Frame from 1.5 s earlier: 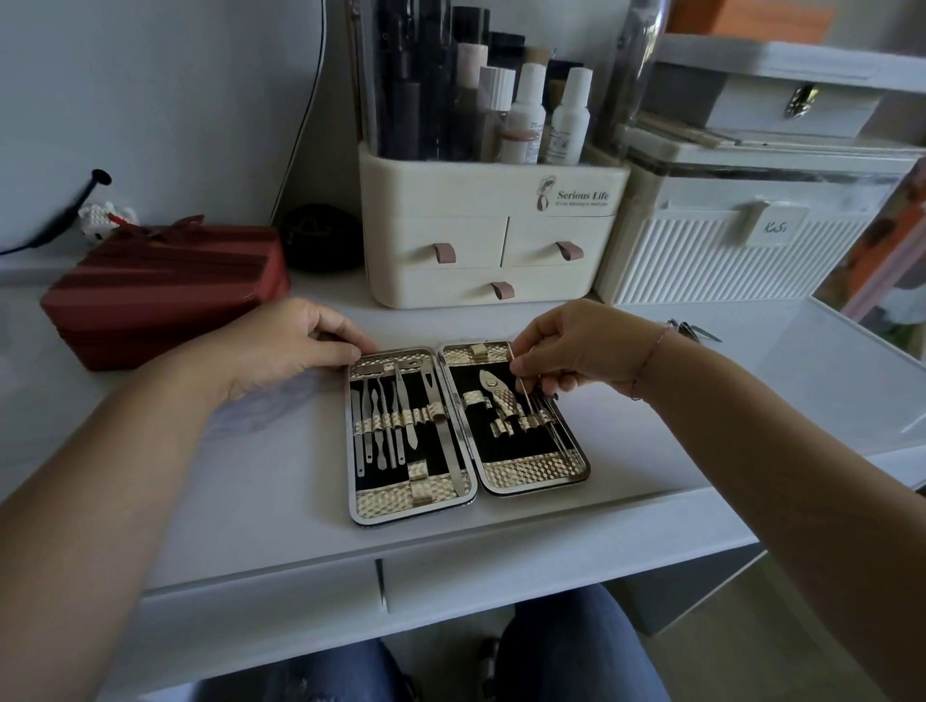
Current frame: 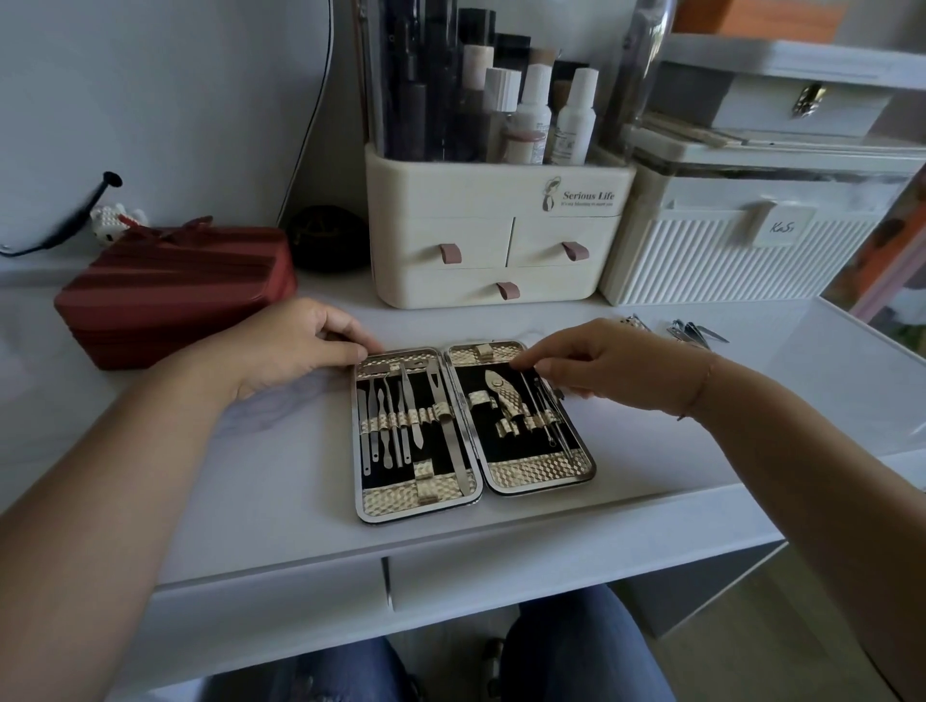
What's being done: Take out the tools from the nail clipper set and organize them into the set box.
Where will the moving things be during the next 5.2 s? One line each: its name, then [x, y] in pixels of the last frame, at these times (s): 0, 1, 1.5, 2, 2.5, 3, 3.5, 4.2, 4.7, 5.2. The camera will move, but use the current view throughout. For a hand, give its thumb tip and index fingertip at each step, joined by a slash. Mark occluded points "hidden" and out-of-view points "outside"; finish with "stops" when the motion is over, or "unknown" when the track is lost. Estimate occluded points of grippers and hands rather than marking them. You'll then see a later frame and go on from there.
flat metal tweezers: hidden hidden hidden [611, 351] [588, 366] [583, 351] [430, 327] [422, 377] [427, 413] [424, 418]
right hand: [535, 361]/[507, 363] [634, 344]/[646, 346] [643, 348]/[628, 351] [612, 358]/[630, 366] [602, 364]/[605, 370] [602, 360]/[581, 353] [433, 346]/[418, 294] [410, 354]/[404, 336] [413, 355]/[407, 366] [443, 349]/[430, 333]

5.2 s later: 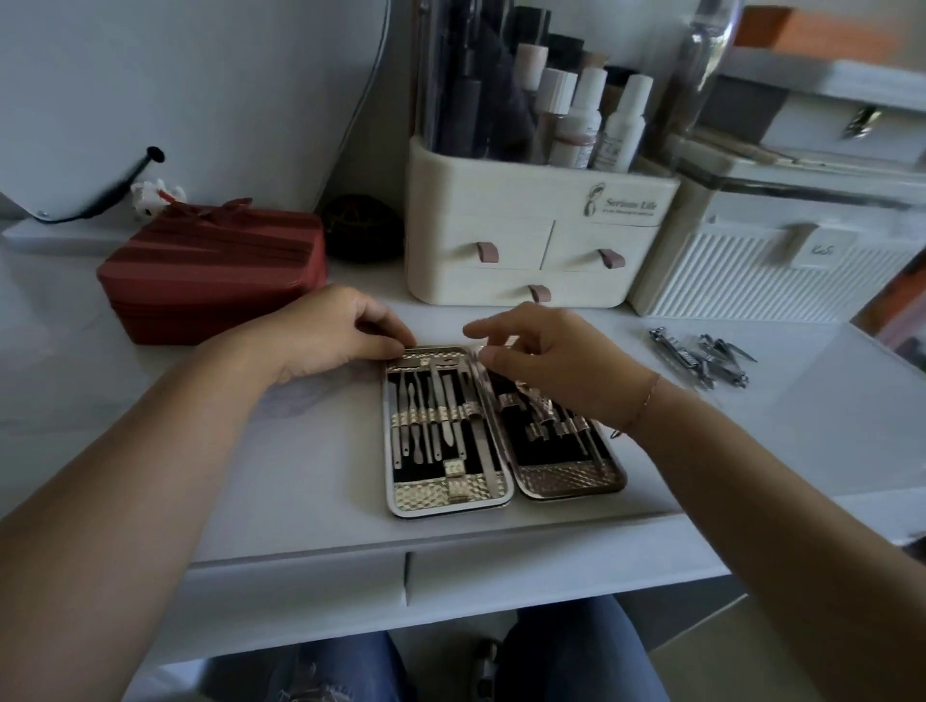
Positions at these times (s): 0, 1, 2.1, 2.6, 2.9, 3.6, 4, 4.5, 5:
flat metal nail file: hidden hidden [626, 379] [539, 333] [507, 345] [516, 412] stops
large nail clipper: [673, 350] [673, 350] [673, 350] [673, 350] [673, 350] [673, 350] [673, 350] [669, 341] [639, 348]
right hand: [477, 347]/[463, 331] [653, 389]/[665, 375] [625, 390]/[620, 378] [530, 350]/[523, 296] [504, 344]/[494, 305] [506, 354]/[492, 361] [514, 358]/[499, 363] [659, 338]/[670, 336] [625, 343]/[631, 339]

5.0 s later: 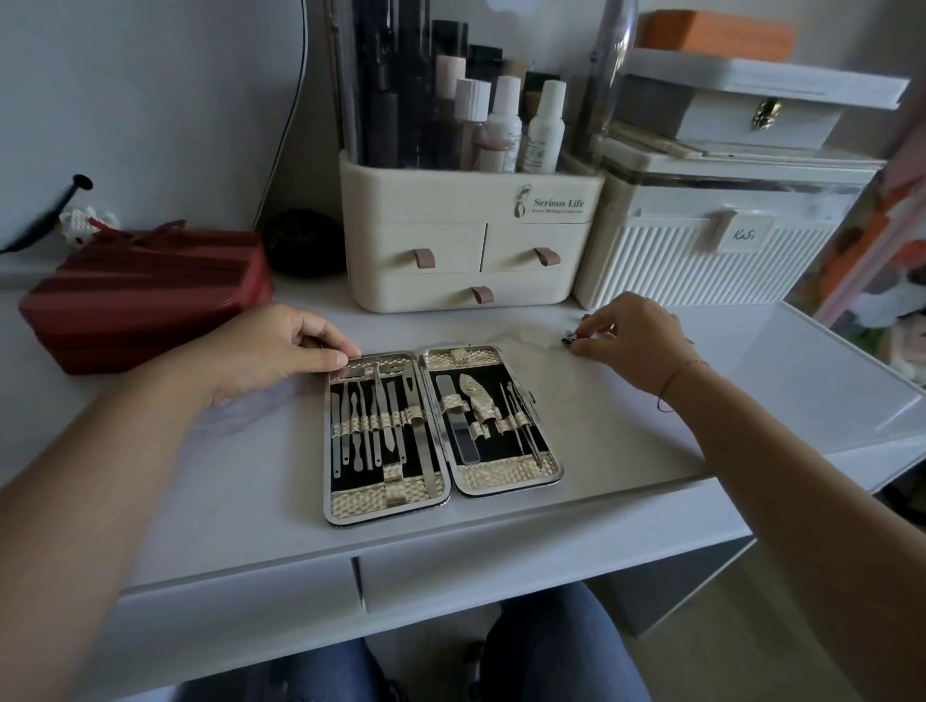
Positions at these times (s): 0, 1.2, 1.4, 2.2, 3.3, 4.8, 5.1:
large nail clipper: [579, 340] [481, 310] [436, 331] [401, 350] [429, 461] [381, 482] [386, 484]
left hand: [345, 362]/[360, 355] [389, 291]/[401, 293] [431, 320]/[444, 320] [404, 365]/[402, 361] [363, 534]/[379, 424] [441, 401]/[372, 435] [445, 399]/[398, 413]
right hand: [569, 337]/[575, 332] [472, 309]/[479, 312] [426, 334]/[439, 319] [444, 327]/[436, 312] [481, 381]/[462, 416] [387, 465]/[403, 458] [405, 460]/[407, 462]

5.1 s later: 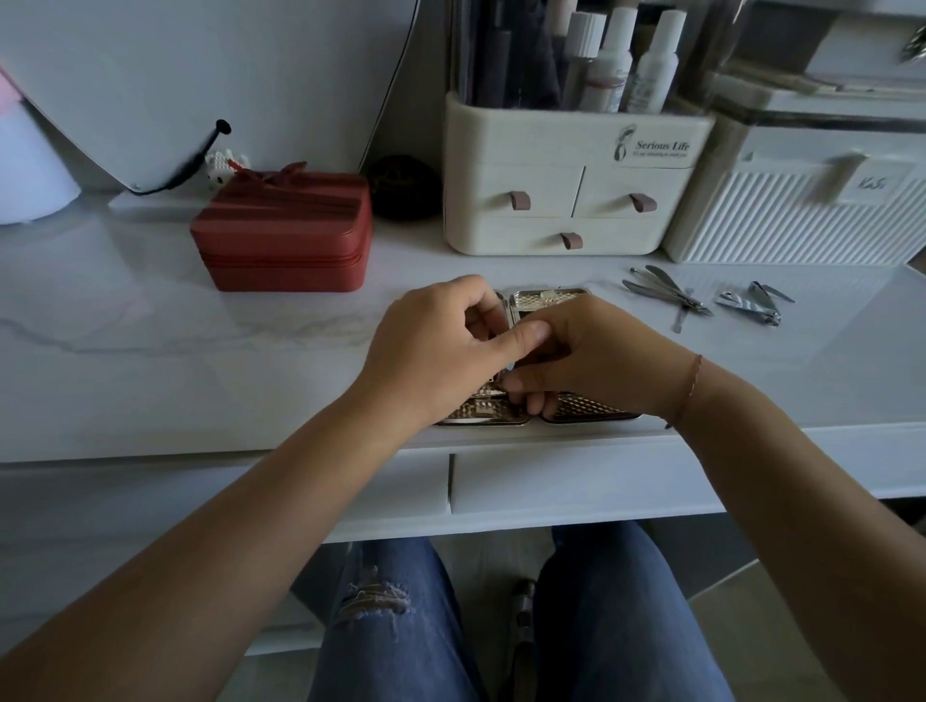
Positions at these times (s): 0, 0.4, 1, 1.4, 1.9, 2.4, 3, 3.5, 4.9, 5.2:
large nail clipper: [485, 395] [482, 390] [462, 390] stops
slim metal ear pick: hidden hidden hidden hidden [680, 321] [665, 312] [648, 253] [555, 315] [565, 371] [565, 371]
left hand: [547, 321]/[499, 334] [525, 327]/[508, 331] [445, 373]/[452, 357] [454, 314]/[446, 318] [474, 320]/[456, 286] [471, 321]/[459, 285] stops
right hand: [502, 377]/[505, 377] [501, 376]/[500, 375] [483, 387]/[486, 380] [558, 323]/[553, 320] [669, 292]/[664, 281] [667, 286]/[667, 289] [637, 292]/[653, 203] [550, 309]/[537, 273] [677, 266]/[677, 259] [676, 310]/[667, 283]

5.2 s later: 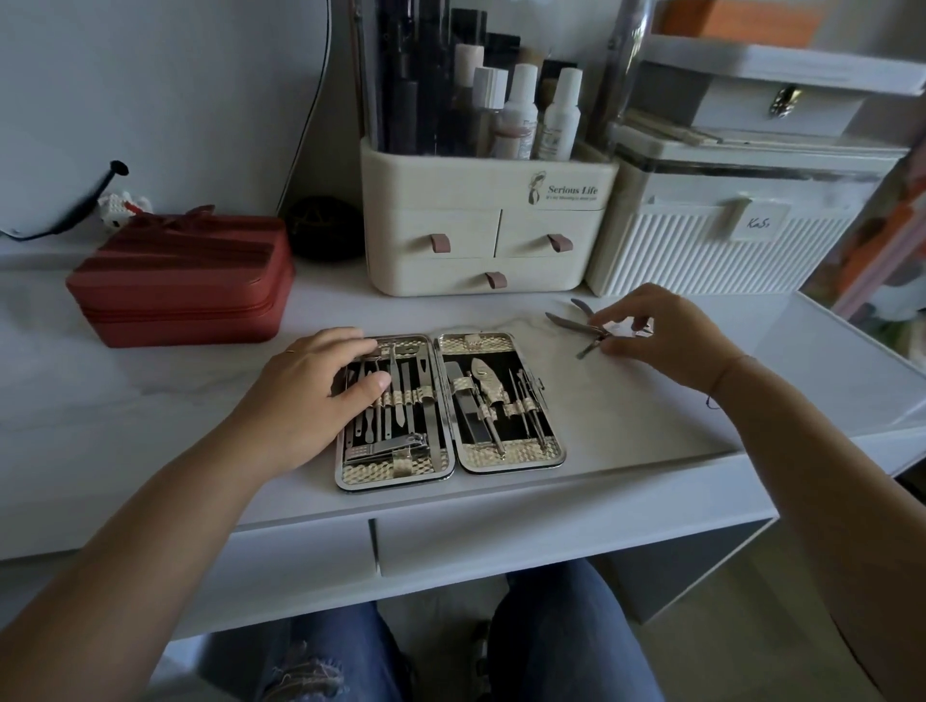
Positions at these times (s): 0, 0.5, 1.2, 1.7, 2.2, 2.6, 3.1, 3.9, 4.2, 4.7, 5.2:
metal cuticle pusher: [592, 346] [589, 345] [612, 356] [596, 358] [450, 337] [428, 347] [404, 341] [424, 355] [421, 364] [420, 376] [423, 393]
left hand: [385, 368]/[380, 329] [393, 370]/[379, 333] [387, 369]/[379, 330] [370, 356]/[376, 331] [375, 359]/[374, 324] [381, 362]/[374, 323] [386, 287]/[388, 302] [369, 334]/[375, 334] stops
right hand: [599, 345]/[589, 319] [576, 348]/[583, 342] [606, 353]/[611, 352] [605, 360]/[617, 366] [451, 330]/[428, 296] [425, 338]/[401, 312] [405, 326]/[386, 279] [415, 327]/[412, 310] [409, 332]/[402, 317] [404, 334]/[401, 325] [410, 337]/[400, 345]

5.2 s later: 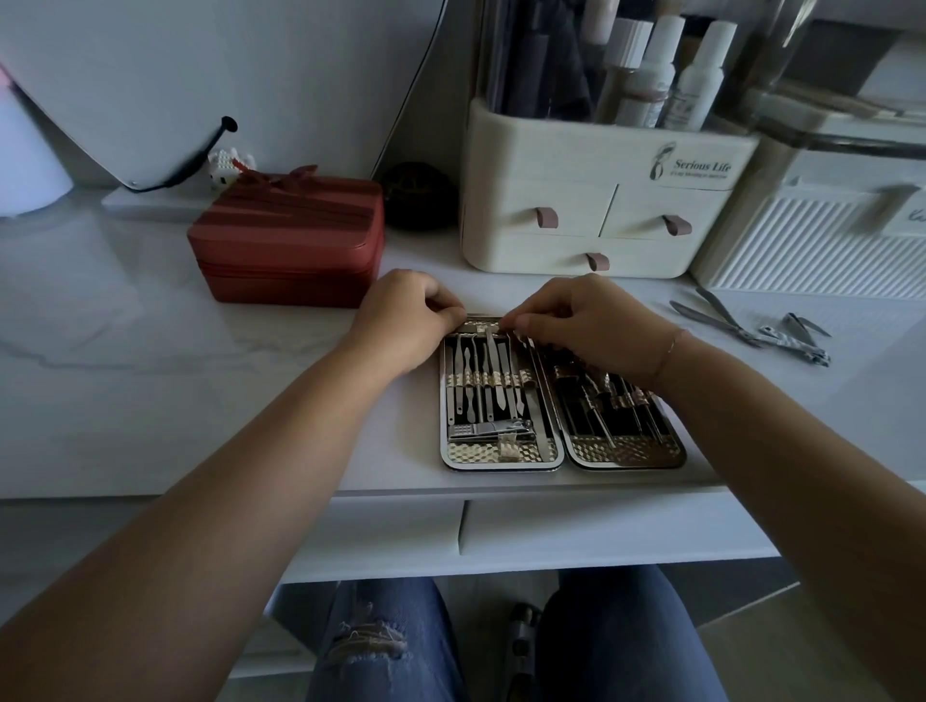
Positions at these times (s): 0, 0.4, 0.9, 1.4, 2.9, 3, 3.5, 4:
metal cuticle nipper: [722, 320] [722, 320] [706, 309] [726, 285] [641, 327] [634, 334] [615, 326] [610, 340]
left hand: [462, 306]/[464, 310] [464, 308]/[465, 309] [468, 308]/[467, 311] [466, 306]/[466, 311] [602, 345]/[583, 335] [602, 356]/[581, 335] [624, 338]/[605, 332] [606, 341]/[597, 332]
right hand: [512, 316]/[498, 323] [513, 319]/[516, 332] [715, 304]/[714, 294] [721, 283]/[720, 290] [657, 281]/[649, 288] [657, 282]/[653, 290] [639, 291]/[630, 284] [612, 308]/[596, 307]

